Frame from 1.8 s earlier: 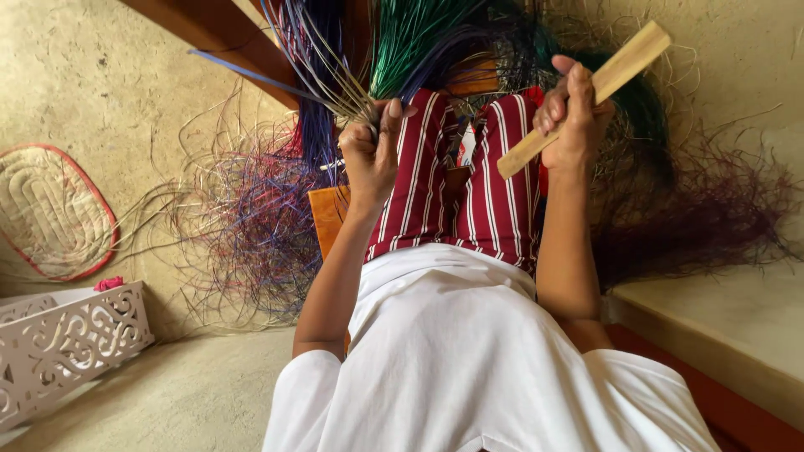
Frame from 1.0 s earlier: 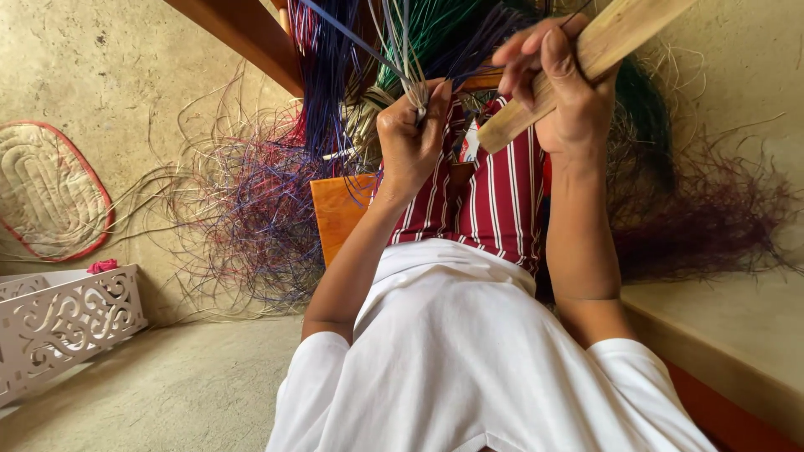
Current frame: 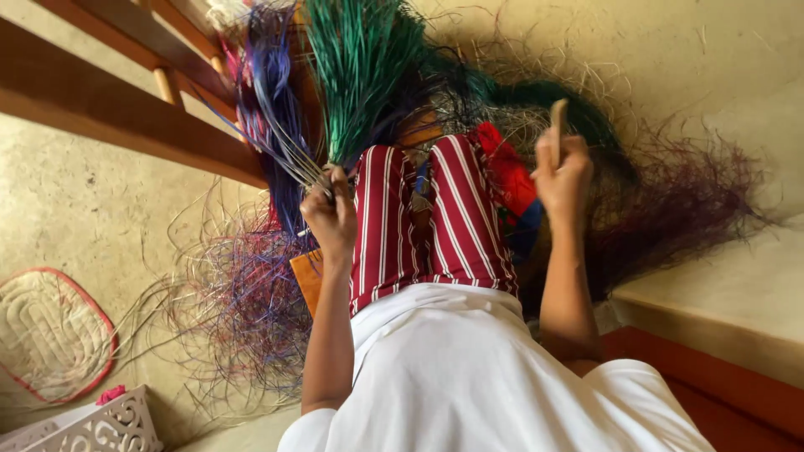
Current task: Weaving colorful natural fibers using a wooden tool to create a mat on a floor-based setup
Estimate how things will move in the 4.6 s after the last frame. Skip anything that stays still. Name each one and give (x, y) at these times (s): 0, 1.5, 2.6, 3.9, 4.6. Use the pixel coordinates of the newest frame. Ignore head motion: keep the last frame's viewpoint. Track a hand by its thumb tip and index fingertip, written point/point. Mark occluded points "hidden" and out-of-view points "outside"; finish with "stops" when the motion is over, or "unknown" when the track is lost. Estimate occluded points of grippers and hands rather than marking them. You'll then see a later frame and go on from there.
flat wooden stick: (557, 133) (487, 189) (476, 135) (485, 68) (349, 134)
small bunch of blue fibers with pale ends: (301, 167) (355, 174) (415, 159) (265, 219) (342, 150)
left hand: (339, 170)/(356, 187) (366, 189)/(370, 211) (416, 183)/(413, 192) (297, 225)/(306, 218) (363, 180)/(354, 169)
right hand: (535, 142)/(539, 137) (467, 174)/(454, 180) (432, 152)/(413, 138) (467, 61)/(463, 84) (343, 143)/(353, 153)

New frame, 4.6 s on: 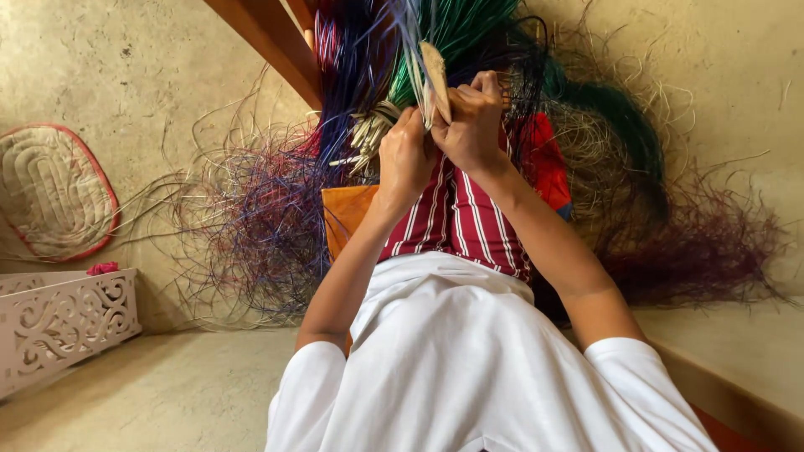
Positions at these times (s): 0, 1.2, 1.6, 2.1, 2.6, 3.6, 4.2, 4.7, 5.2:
flat wooden stick: (436, 85) (601, 35) (731, 34) (667, 74) (529, 174) hidden (516, 122) (483, 128) (578, 64)
small bunch of blue fibers with pale ends: (421, 100) (426, 191) (447, 194) (398, 125) (444, 120) (380, 182) (442, 132) (448, 139) (437, 184)
left hand: (429, 138)/(425, 124) (412, 208)/(422, 212) (384, 239)/(397, 241) (431, 139)/(438, 161) (464, 136)/(469, 157) (403, 194)/(405, 210) (451, 152)/(451, 159) (445, 162)/(441, 171) (450, 207)/(464, 201)
right hand: (428, 92)/(433, 107) (589, 10)/(583, 22) outside/(747, 17) (646, 46)/(649, 37) (484, 141)/(466, 135) unknown

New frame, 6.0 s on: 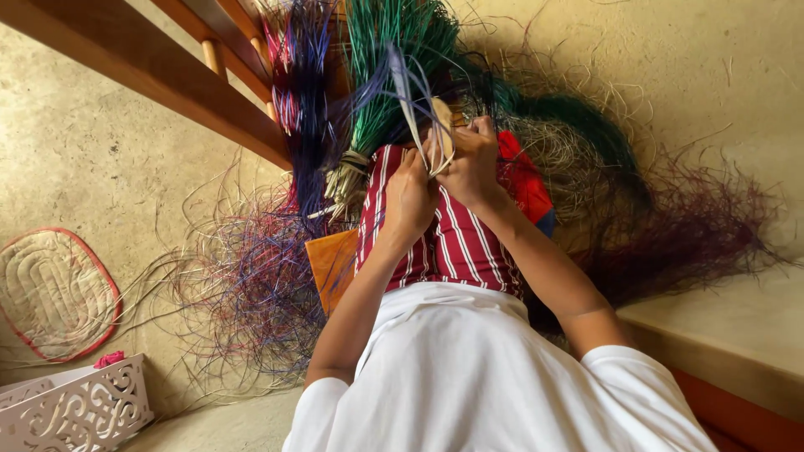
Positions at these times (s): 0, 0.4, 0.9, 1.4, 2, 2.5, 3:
flat wooden stick: (441, 129) (477, 105) (560, 78) (533, 121) (486, 200) (483, 146) (661, 41)
small bunch of blue fibers with pale ends: (425, 151) (417, 159) (423, 226) (324, 173) (388, 184) (400, 204) (314, 199)
left hand: (428, 183)/(429, 149) (436, 181)/(438, 189) (426, 236)/(436, 232) (369, 185)/(380, 202) (417, 184)/(432, 205) (427, 203)/(440, 223) (353, 243)/(357, 239)
right hand: (427, 136)/(434, 150) (458, 95)/(457, 119) (573, 34)/(562, 56) unknown

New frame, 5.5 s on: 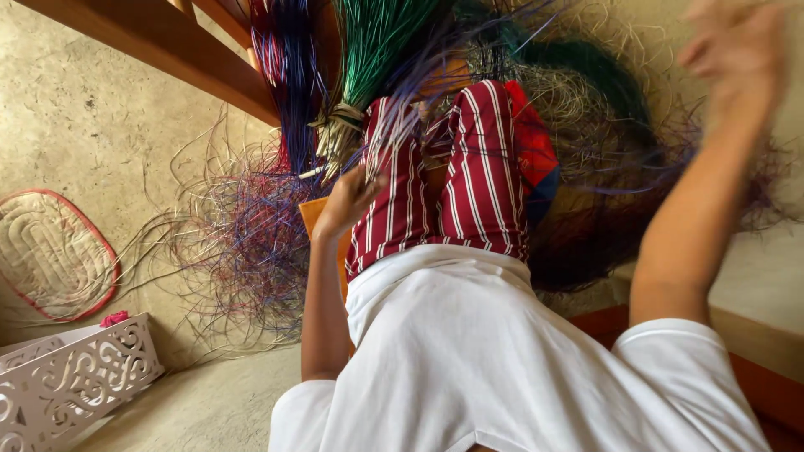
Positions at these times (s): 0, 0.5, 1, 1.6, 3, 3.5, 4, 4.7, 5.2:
flat wooden stick: hidden (485, 146) (477, 133) (690, 101) (503, 139) (654, 26) (604, 89) (505, 143) (433, 143)
small bunch of blue fibers with pale ends: (396, 126) (364, 128) (359, 127) (374, 123) (443, 114) (425, 127) (439, 68) (455, 95) (412, 133)
left hand: (385, 181)/(380, 186) (372, 156)/(381, 167) (361, 153)/(369, 168) (362, 152)/(376, 166) (448, 145)/(458, 159) (417, 150)/(426, 166) (436, 103)/(435, 130) (445, 135)/(431, 150) (412, 159)/(400, 165)
right hand: (700, 34)/(691, 37) (455, 154)/(460, 101) (472, 125)/(466, 76) (681, 62)/(667, 68) (479, 148)/(479, 185) (634, 30)/(614, 53) (568, 100)/(537, 123) (462, 137)/(436, 116) (418, 142)/(419, 136)

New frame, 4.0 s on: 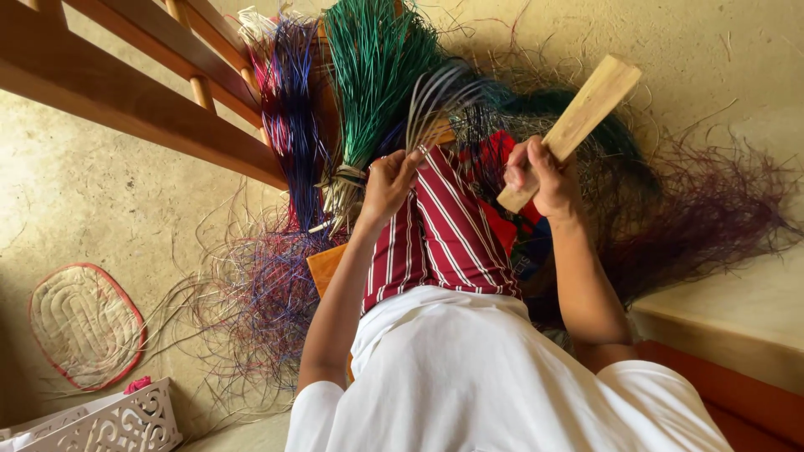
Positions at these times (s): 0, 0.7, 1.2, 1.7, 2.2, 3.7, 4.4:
flat wooden stick: (569, 131) (479, 184) (421, 189) (471, 94) (588, 65) (661, 87) (488, 197)
small bunch of blue fibers with pale ends: (421, 126) (434, 147) (402, 182) (420, 187) (339, 183) (407, 141) (436, 197)
left hand: (421, 154)/(422, 177) (432, 182)/(421, 195) (406, 205)/(395, 211) (420, 220)/(415, 249) (340, 211)/(355, 228) (396, 163)/(408, 170) (435, 170)/(440, 206)
right hand: (538, 142)/(515, 164) (440, 182)/(417, 166) (406, 189)/(408, 184) (445, 96)/(440, 122) (583, 52)/(585, 47) (647, 59)/(634, 64) (445, 178)/(433, 160)

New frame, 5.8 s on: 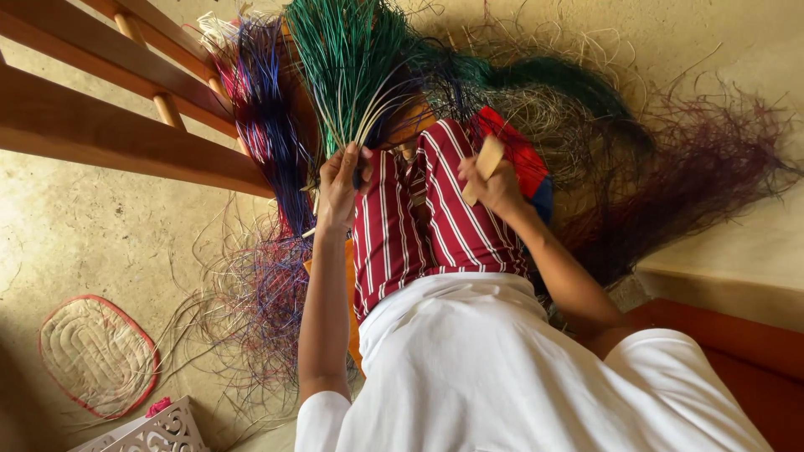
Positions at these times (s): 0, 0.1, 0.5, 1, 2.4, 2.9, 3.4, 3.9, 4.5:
flat wooden stick: (484, 168) (468, 182) (470, 166) (443, 186) (517, 70) (401, 129) (495, 40) (501, 47) (425, 155)
small bunch of blue fibers with pale ends: (354, 132) (358, 131) (393, 140) (413, 161) (340, 198) (373, 138) (379, 202) (324, 151) (359, 150)
left hand: (352, 146)/(368, 157) (359, 146)/(373, 156) (400, 165)/(408, 175) (412, 202)/(408, 213) (225, 291)/(234, 321) (399, 165)/(392, 177) (364, 223)/(363, 234) (363, 168)/(373, 173) (387, 163)/(397, 171)
right hand: (461, 165)/(463, 167) (451, 182)/(458, 186) (431, 174)/(421, 170) (411, 193)/(400, 182) (503, 56)/(496, 88) (390, 145)/(408, 157) (479, 32)/(504, 39) (453, 68)/(465, 42) (389, 146)/(389, 150)

